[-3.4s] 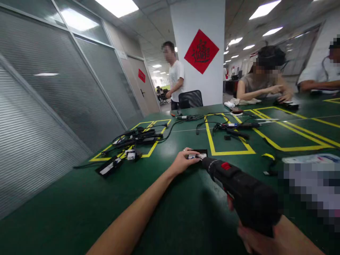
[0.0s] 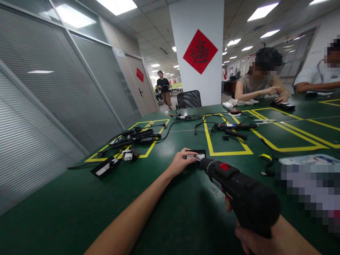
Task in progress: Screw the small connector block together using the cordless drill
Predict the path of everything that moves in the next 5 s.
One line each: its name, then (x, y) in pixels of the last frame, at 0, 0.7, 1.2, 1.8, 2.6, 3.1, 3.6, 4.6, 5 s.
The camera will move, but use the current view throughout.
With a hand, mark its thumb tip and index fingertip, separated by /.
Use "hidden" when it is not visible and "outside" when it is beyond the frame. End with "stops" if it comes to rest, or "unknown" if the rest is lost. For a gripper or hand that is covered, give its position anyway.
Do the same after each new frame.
right hand: (236, 229)/(227, 207) (234, 227)/(225, 197) (234, 228)/(225, 197) (234, 228)/(230, 207) (234, 228)/(228, 207) (234, 228)/(228, 207) (234, 228)/(228, 208) (234, 228)/(228, 204) (233, 228)/(229, 209)

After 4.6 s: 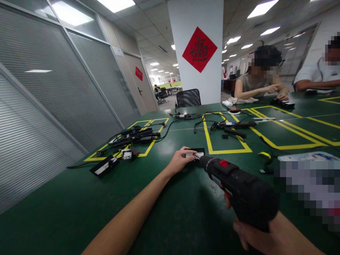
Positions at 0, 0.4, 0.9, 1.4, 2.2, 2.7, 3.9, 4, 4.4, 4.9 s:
right hand: (232, 225)/(227, 202) (231, 225)/(227, 207) (232, 226)/(228, 206) (232, 225)/(227, 207) (232, 224)/(228, 206) (232, 224)/(228, 207) (233, 225)/(229, 212) stops

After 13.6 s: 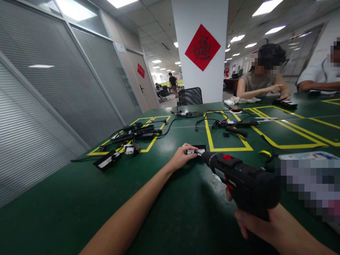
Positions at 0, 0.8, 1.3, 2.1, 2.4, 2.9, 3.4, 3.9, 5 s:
right hand: (234, 211)/(230, 201) (233, 211)/(231, 201) (235, 210)/(231, 200) (235, 211)/(233, 204) (234, 212)/(232, 204) (235, 212)/(232, 203) (237, 214)/(236, 206) (237, 214)/(232, 202) (234, 210)/(231, 198)

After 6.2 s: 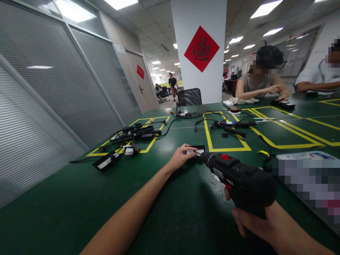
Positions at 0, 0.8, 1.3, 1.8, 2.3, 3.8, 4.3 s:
right hand: (232, 208)/(231, 203) (231, 209)/(226, 192) (231, 209)/(229, 201) (233, 208)/(231, 200) (233, 209)/(231, 202) (233, 210)/(232, 202) (230, 211)/(228, 197)

